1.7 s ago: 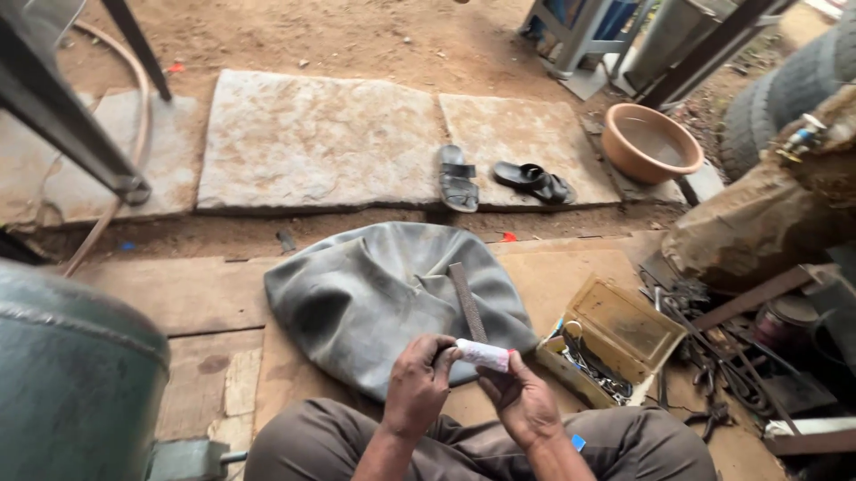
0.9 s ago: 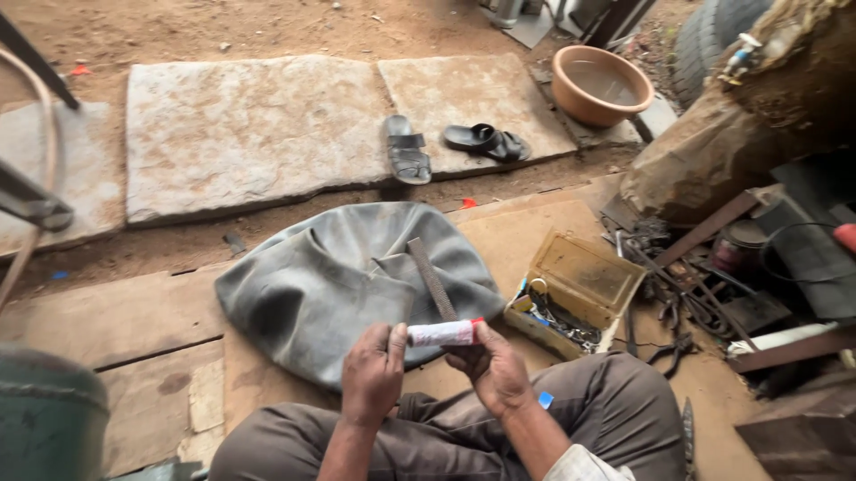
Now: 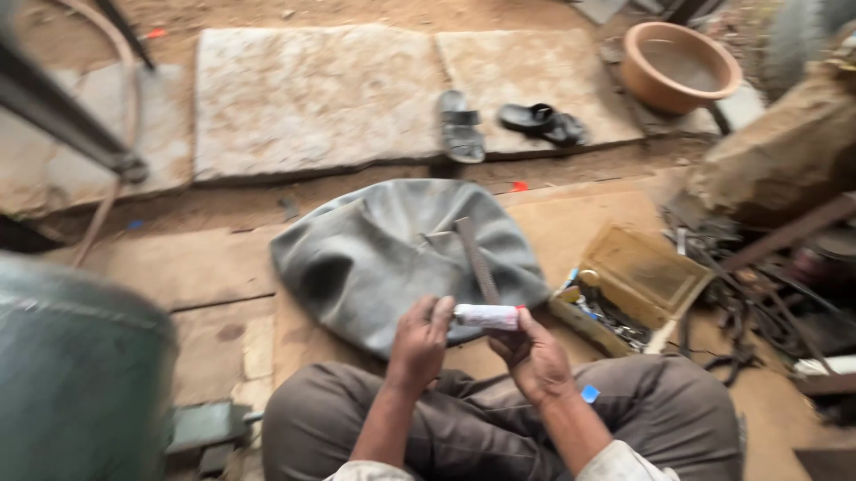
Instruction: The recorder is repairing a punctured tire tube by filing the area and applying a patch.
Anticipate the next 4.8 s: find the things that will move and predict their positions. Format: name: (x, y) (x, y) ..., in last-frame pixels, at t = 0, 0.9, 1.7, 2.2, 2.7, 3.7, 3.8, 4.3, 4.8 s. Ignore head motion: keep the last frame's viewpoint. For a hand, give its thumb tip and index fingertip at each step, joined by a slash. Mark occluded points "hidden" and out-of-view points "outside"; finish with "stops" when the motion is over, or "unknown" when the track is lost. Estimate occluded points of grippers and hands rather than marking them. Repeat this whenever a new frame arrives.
white and red glue tube: (488, 317) (468, 315) (454, 309) (457, 315) (445, 307) (469, 306) (468, 306) (478, 314) (492, 304)
left hand: (445, 300)/(442, 318) (349, 273)/(370, 288) (354, 272)/(373, 289) (355, 271)/(374, 289) (355, 271)/(373, 290) (420, 290)/(430, 310) (423, 290)/(431, 312) (440, 300)/(427, 320) (459, 305)/(455, 300)
right hand: (526, 311)/(508, 313) (503, 296)/(491, 300) (485, 289)/(477, 284) (488, 294)/(479, 289) (471, 287)/(467, 281) (509, 297)/(490, 301) (509, 297)/(489, 301) (513, 307)/(494, 308) (520, 300)/(500, 299)

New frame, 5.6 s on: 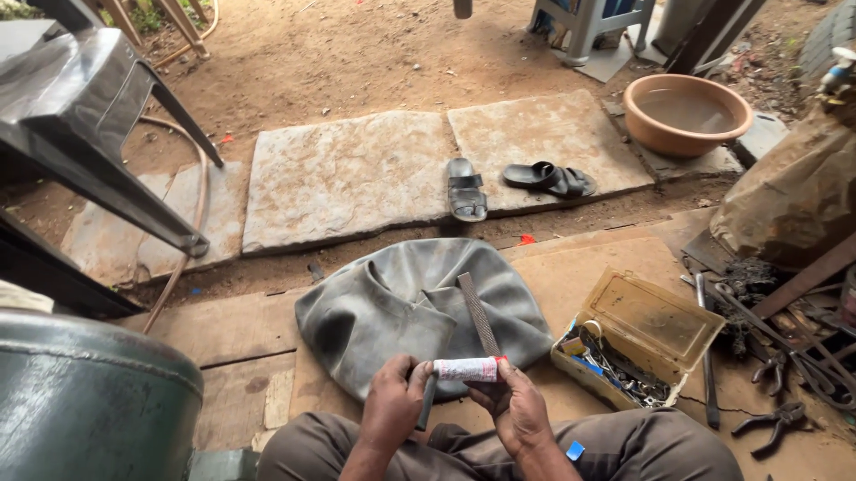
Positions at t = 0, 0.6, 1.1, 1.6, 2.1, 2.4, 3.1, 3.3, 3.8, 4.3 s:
white and red glue tube: (468, 369) (518, 364) (630, 323) (621, 367) (604, 384) stops
left hand: (427, 363)/(419, 375) (353, 405)/(332, 395) (380, 412)/(383, 420) (376, 395)/(398, 385) (365, 399)/(389, 389) (368, 397)/(393, 382) (365, 398)/(389, 385) (364, 398)/(391, 390) (377, 396)/(393, 388) (379, 396)/(394, 390)
right hand: (506, 362)/(489, 362) (541, 347)/(522, 349) (635, 325)/(640, 327) (642, 379)/(649, 366) (667, 394)/(712, 417) (514, 386)/(522, 361) (419, 418)/(394, 391) (422, 415)/(399, 389) (427, 417)/(403, 396) (429, 411)/(405, 387)

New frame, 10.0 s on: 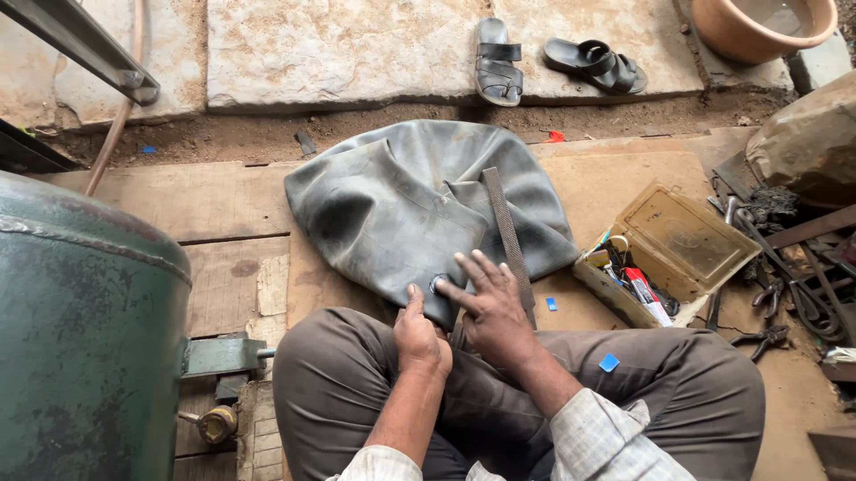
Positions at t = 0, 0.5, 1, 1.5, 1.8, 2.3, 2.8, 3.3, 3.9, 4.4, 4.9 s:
grey rubber inner tube: (427, 212) (425, 213) (432, 215) (435, 212) (444, 213) (475, 201) stops
small blue and black tire patch: (609, 362) (609, 362) (609, 362) (609, 362) (609, 362) (600, 342) (602, 346) (533, 318) stops
left hand: (407, 285)/(423, 280) (406, 285)/(421, 282) (404, 284)/(421, 279) (396, 281)/(414, 277) (401, 281)/(416, 277) (446, 328)/(434, 315) (515, 312)/(510, 300) (509, 316)/(509, 324) stops
right hand: (471, 310)/(441, 283) (494, 308)/(476, 298) (551, 322)/(525, 307) (677, 346)/(654, 318) (658, 372)/(637, 357) (593, 355)/(600, 328) (585, 361)/(588, 320) (525, 333)/(534, 292) (538, 319)/(542, 284) (530, 320)/(531, 286) (529, 321)/(529, 288)

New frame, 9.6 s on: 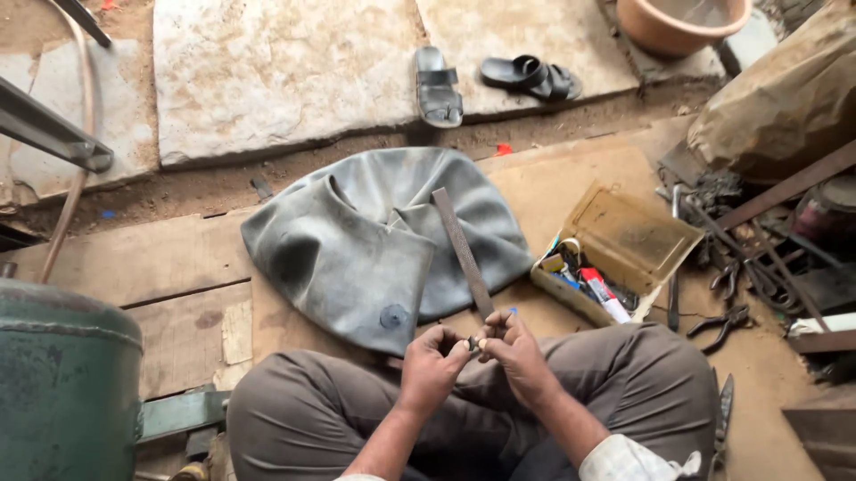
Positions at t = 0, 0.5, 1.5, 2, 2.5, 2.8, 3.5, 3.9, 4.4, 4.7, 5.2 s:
right hand: (482, 340)/(488, 322) (479, 340)/(486, 317) (479, 341)/(485, 320) (480, 340)/(486, 317) (475, 339)/(483, 315) (477, 338)/(485, 316) (481, 334)/(490, 312) (485, 331)/(494, 310) (488, 328)/(498, 307) (490, 327)/(501, 305) (494, 346)/(492, 337)

